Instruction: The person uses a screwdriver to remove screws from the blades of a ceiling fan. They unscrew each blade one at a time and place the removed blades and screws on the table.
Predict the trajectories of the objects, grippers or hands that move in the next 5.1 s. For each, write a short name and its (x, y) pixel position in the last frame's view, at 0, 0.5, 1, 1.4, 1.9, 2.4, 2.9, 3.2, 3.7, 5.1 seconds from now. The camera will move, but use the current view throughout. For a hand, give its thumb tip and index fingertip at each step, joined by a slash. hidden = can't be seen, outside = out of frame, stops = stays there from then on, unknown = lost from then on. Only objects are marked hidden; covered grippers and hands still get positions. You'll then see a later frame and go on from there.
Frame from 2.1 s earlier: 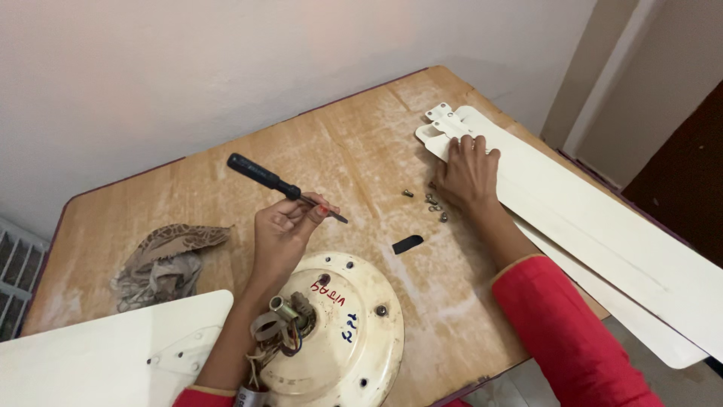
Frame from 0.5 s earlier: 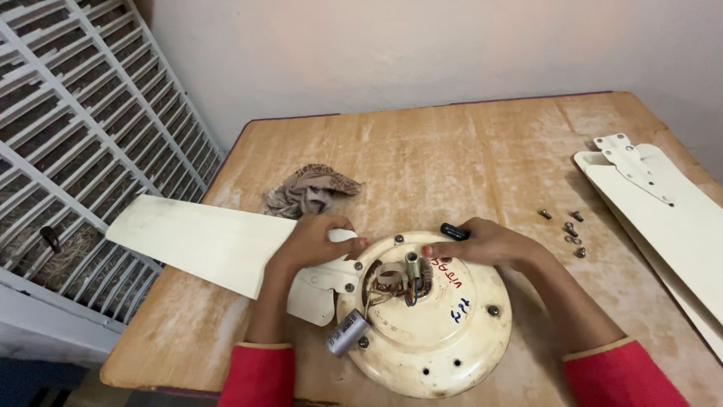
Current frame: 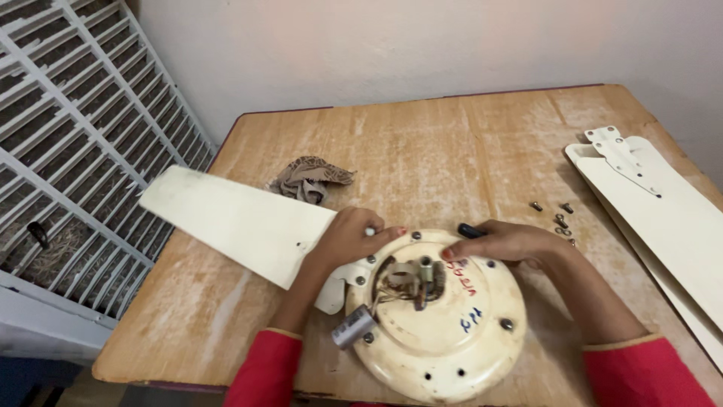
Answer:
black-handled screwdriver: (472, 232) (538, 235) (433, 183) (442, 188) (450, 199) (450, 200) (444, 201) (448, 203) (448, 203) (439, 197)
round cream fan motor: (436, 314) (481, 318) (473, 298) stops
cream fan blade: (249, 228) (306, 203) (309, 188) stops
left hand: (403, 233)/(371, 242) (447, 232)/(433, 231) (423, 201)/(435, 193) (431, 234)/(445, 225) (434, 239)/(443, 231) (434, 241)/(444, 231) (433, 237)/(443, 229) (432, 240)/(442, 230) stops
right hand: (448, 258)/(459, 257) (509, 257)/(543, 254) (433, 172)/(424, 159) (439, 181)/(442, 170) (447, 189)/(452, 172) (448, 189)/(449, 172) (432, 194)/(446, 173) (436, 194)/(450, 175) (439, 196)/(450, 177) (424, 187)/(422, 182)

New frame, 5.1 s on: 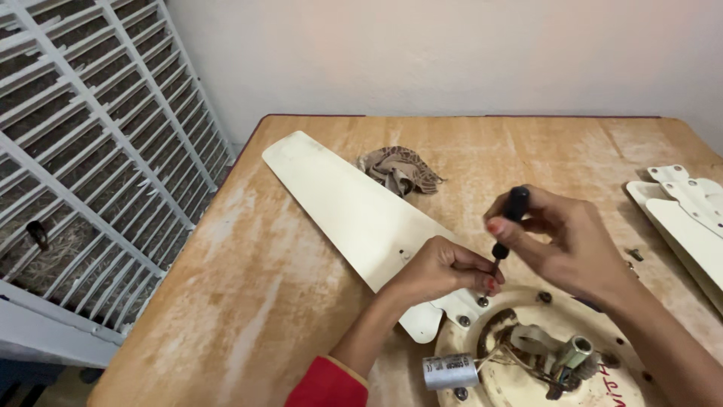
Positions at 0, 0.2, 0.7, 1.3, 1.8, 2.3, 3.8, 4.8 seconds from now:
black-handled screwdriver: (505, 235) (506, 237) (505, 238) (496, 244) (498, 246) (495, 250) (497, 242) (506, 242)
right hand: (496, 225)/(490, 218) (487, 223)/(492, 198) (500, 233)/(497, 194) (505, 239)/(492, 199) (503, 233)/(492, 193) (491, 234)/(501, 202) (510, 220)/(499, 184) (509, 220)/(509, 186)

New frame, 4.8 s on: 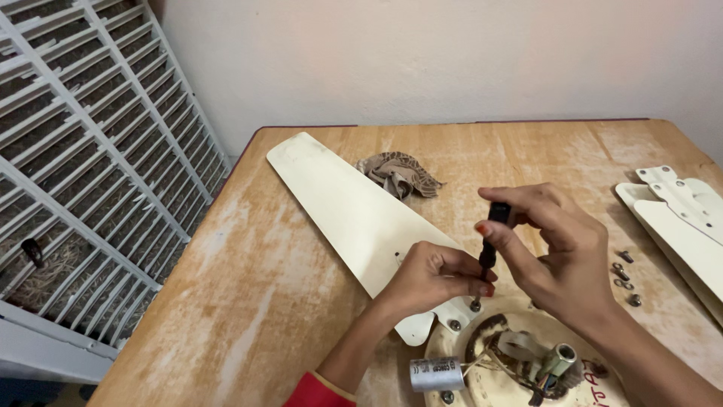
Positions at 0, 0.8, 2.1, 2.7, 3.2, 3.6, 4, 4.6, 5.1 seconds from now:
right hand: (489, 228)/(487, 195) (502, 223)/(496, 192) (508, 223)/(502, 183) (506, 225)/(515, 179) (505, 223)/(510, 180) (489, 229)/(493, 188) (502, 228)/(500, 184) (498, 224)/(498, 186) (509, 288)/(496, 274)

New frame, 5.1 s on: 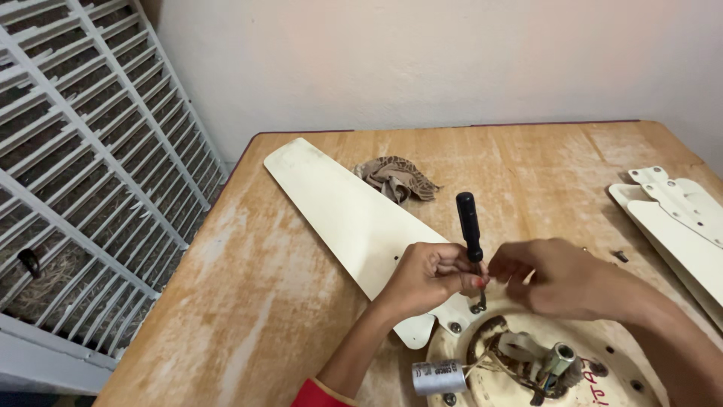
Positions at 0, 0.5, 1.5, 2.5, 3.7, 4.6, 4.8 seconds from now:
black-handled screwdriver: (473, 243) (468, 239) (456, 236) (460, 229) (470, 249) (475, 265) (474, 264)
small metal screw: (479, 308) (476, 312) (615, 279) hidden hidden hidden hidden
left hand: (478, 281)/(484, 270) (477, 277)/(481, 266) (486, 265)/(484, 256) (471, 260)/(472, 257) (471, 286)/(471, 277) (473, 303)/(470, 288) (473, 305)/(471, 287)
right hand: (506, 287)/(492, 273) (470, 314)/(477, 303) (609, 270)/(620, 274) (589, 227)/(602, 232) (467, 226)/(473, 208) (471, 249)/(480, 236) (474, 249)/(480, 237)

